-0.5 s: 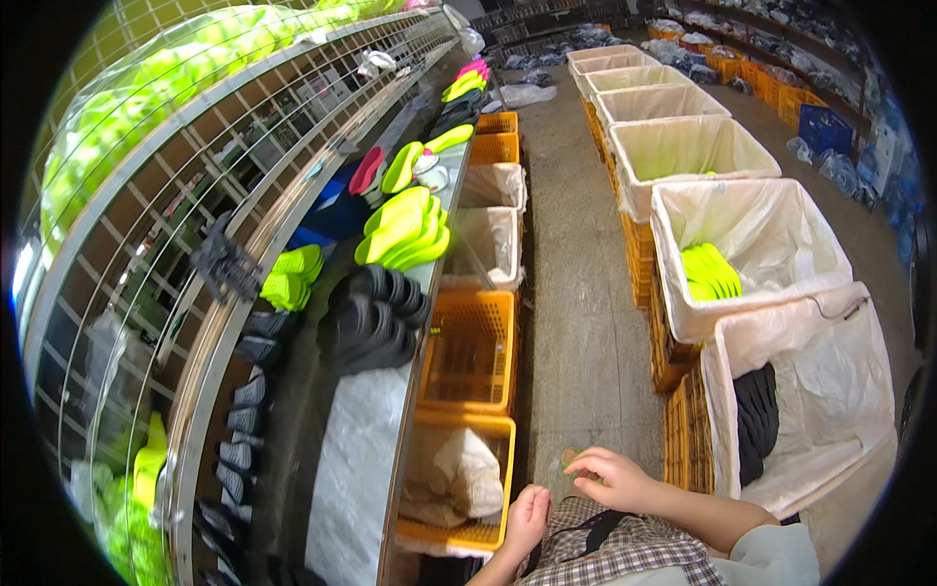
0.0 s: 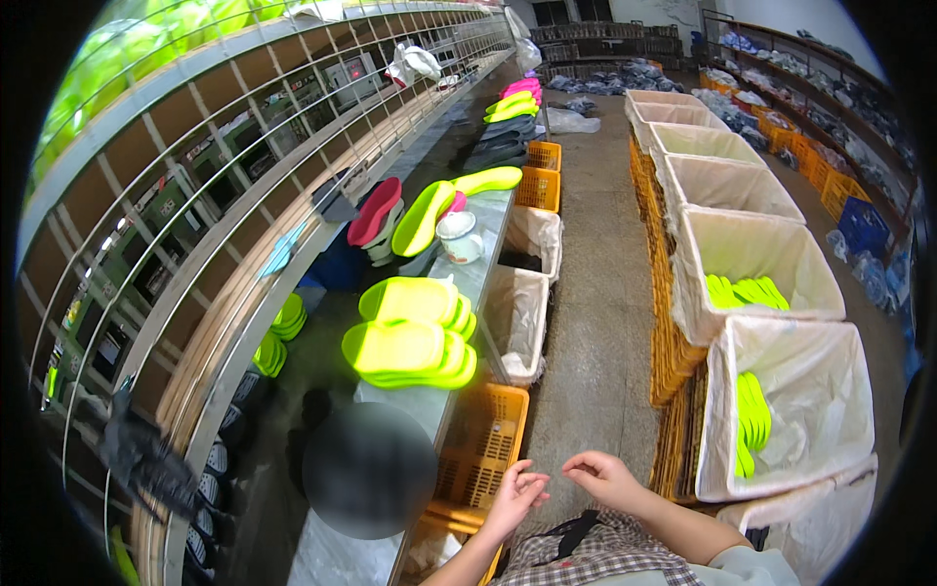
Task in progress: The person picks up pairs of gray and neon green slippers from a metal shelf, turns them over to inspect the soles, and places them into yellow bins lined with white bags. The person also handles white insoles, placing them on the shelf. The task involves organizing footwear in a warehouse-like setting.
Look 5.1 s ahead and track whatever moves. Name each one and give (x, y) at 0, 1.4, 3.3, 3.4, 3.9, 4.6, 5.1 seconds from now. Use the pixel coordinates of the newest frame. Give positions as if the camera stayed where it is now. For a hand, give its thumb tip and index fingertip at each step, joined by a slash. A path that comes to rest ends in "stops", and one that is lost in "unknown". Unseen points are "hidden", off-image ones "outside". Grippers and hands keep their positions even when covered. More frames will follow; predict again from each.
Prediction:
pair of neon green slipper soles: hidden hidden hidden hidden (447, 161) (603, 231) (624, 234)
left hand: (539, 482)/(531, 465) (501, 437)/(500, 439) (565, 289)/(563, 293) (568, 290)/(566, 293) (569, 267)/(567, 277) (618, 241)/(610, 261) (633, 246)/(628, 258)
right hand: (568, 476)/(564, 469) (481, 201)/(484, 193) (382, 211)/(382, 212) (380, 208)/(380, 210) (474, 138)/(458, 151) (612, 194)/(581, 209) (622, 188)/(600, 213)

